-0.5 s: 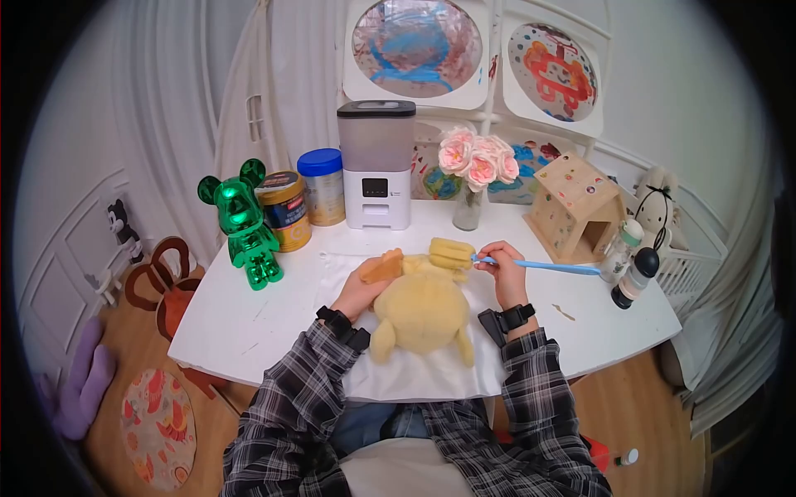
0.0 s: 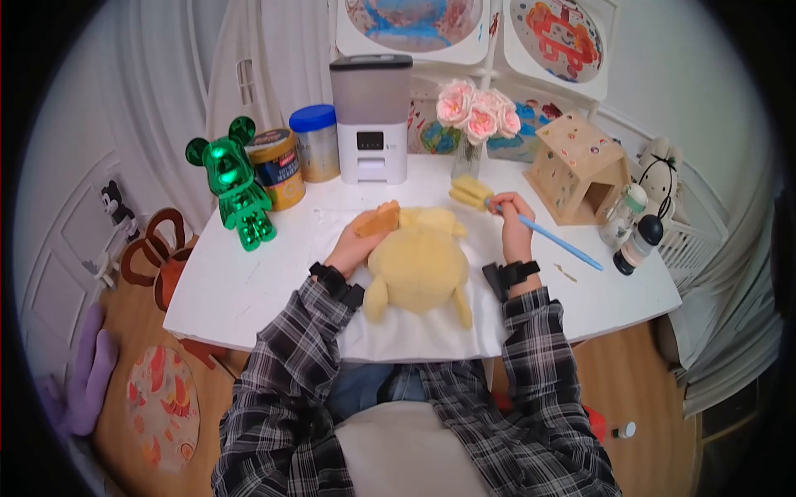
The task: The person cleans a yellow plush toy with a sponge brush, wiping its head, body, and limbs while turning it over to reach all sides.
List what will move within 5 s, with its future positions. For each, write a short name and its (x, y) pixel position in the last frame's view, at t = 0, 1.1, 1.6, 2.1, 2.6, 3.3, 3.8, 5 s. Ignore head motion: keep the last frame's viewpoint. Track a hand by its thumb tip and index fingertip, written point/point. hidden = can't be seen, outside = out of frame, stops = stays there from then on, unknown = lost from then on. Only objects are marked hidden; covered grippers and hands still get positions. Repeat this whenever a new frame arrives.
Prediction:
sponge brush with blue handle: (507, 212) (476, 214) (484, 210) (493, 209) (498, 209) (471, 264) (461, 254) (471, 247)
right hand: (504, 201)/(492, 201) (478, 205)/(469, 203) (485, 206)/(472, 201) (499, 202)/(490, 199) (506, 200)/(499, 194) (476, 250)/(469, 256) (474, 239)/(464, 246) (476, 224)/(465, 223)

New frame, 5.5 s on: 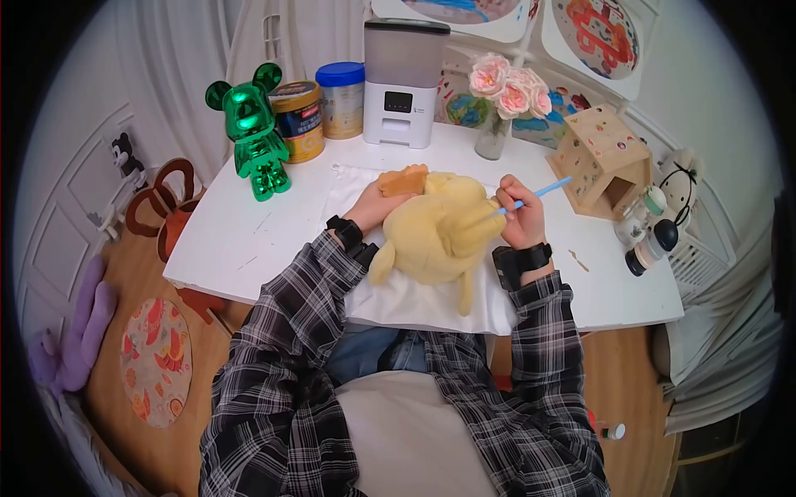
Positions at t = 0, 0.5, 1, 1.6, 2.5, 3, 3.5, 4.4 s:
yellow plush toy: (434, 232) (434, 232) (433, 232) (433, 232) (433, 233) (432, 234) (414, 185) (424, 208)
sponge brush with blue handle: (504, 210) (509, 216) (519, 207) (509, 199) (504, 195) (515, 183) (520, 176) (504, 183)
right hand: (513, 187)/(506, 182) (517, 187)/(509, 181) (521, 183)/(515, 176) (514, 181)/(508, 173) (514, 179)/(506, 174) (532, 176)/(525, 169) (541, 173)/(520, 161) (499, 178)/(491, 171)

